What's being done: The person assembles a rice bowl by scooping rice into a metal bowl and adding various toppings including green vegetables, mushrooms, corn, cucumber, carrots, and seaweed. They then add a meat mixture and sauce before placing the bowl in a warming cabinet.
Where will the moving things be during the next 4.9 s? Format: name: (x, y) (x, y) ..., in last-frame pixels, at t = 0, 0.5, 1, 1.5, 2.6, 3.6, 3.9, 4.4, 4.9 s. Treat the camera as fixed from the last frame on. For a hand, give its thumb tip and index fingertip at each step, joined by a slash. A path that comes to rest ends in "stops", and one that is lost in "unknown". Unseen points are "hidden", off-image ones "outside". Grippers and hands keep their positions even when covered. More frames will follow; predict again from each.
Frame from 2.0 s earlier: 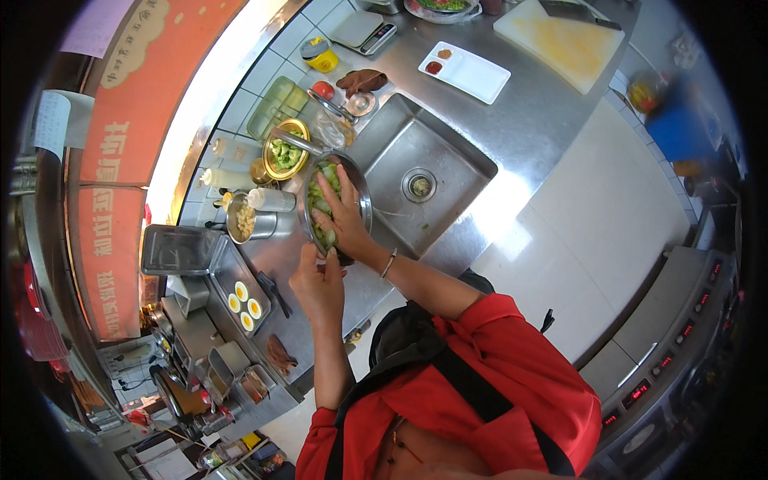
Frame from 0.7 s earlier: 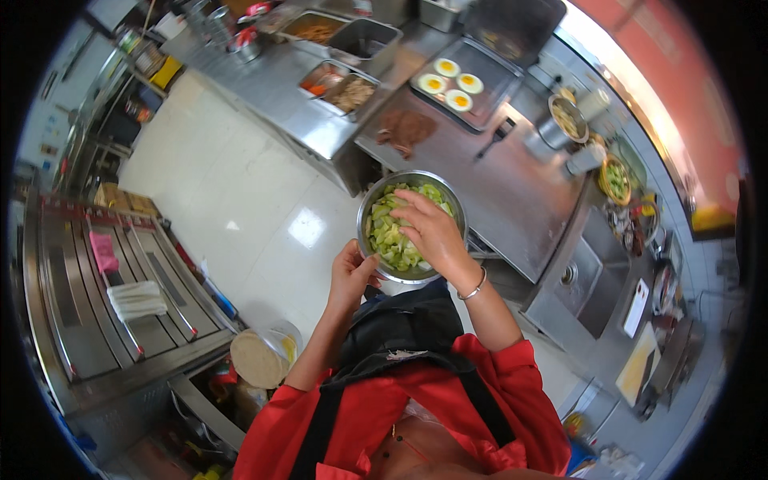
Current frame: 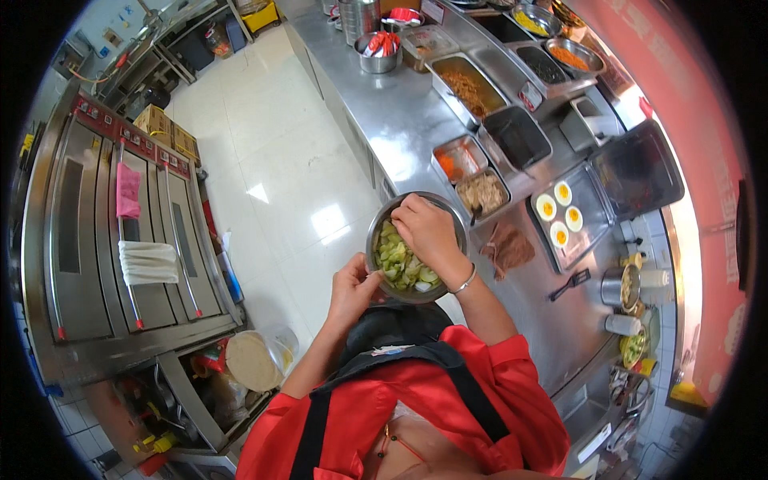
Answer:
metal bowl of sliced cucumber: (416, 247) (397, 151) (364, 85) (384, 72) (416, 46) (425, 60) (427, 62) (424, 57) (431, 53)
left hand: (381, 270)/(376, 274) (359, 171)/(356, 170) (324, 91)/(326, 91) (346, 66)/(343, 67) (382, 43)/(385, 43) (397, 47)/(397, 49) (399, 47)/(402, 48) (397, 44)/(400, 44) (401, 39)/(405, 40)
right hand: (401, 222)/(403, 220) (414, 117)/(411, 124) (404, 48)/(412, 46) (420, 80)/(424, 86) (423, 32)/(440, 29) (416, 41)/(425, 37) (407, 45)/(414, 47) (432, 47)/(433, 42) (449, 53)/(453, 52)

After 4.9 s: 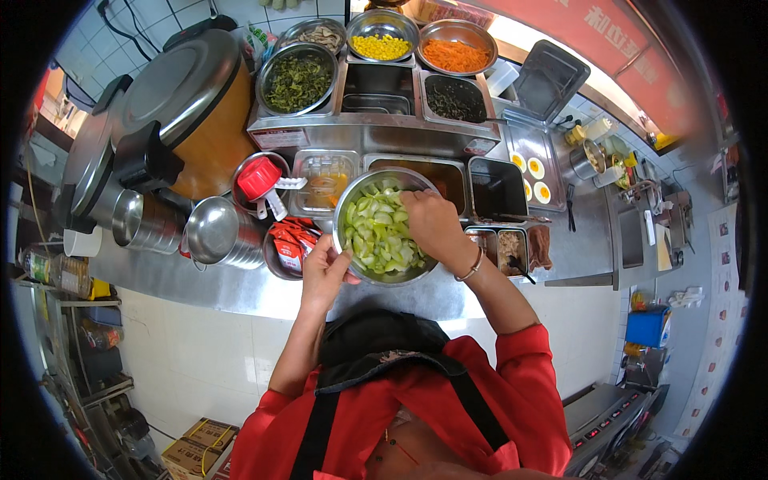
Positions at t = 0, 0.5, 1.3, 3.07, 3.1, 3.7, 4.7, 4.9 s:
metal bowl of sliced cucumber: (390, 226) (394, 218) (387, 98) (380, 85) stops
left hand: (349, 250)/(350, 244) (352, 241)/(352, 236) (345, 113)/(343, 112) (357, 299)/(370, 298) (357, 302)/(368, 301) (299, 328)/(303, 327) (301, 315)/(307, 310) (301, 315)/(308, 310)
right hand: (414, 211)/(412, 204) (374, 247)/(369, 241) (434, 108)/(435, 120) (375, 314)/(372, 307) (381, 312)/(378, 306) (426, 292)/(424, 283) (437, 239)/(438, 231) (427, 234)/(428, 228)

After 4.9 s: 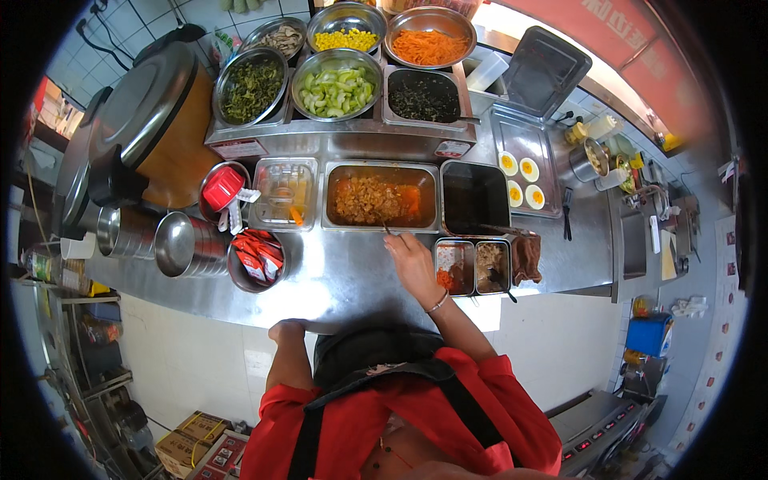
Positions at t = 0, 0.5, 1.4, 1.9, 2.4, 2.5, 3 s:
metal serving ladle: (384, 222) (397, 220) (415, 205) stops
right hand: (388, 249)/(389, 242) (407, 237)/(407, 231) (440, 216)/(434, 213) (445, 215)/(436, 213) (434, 220)/(433, 216) (434, 222)/(432, 216) (427, 223)/(426, 218)

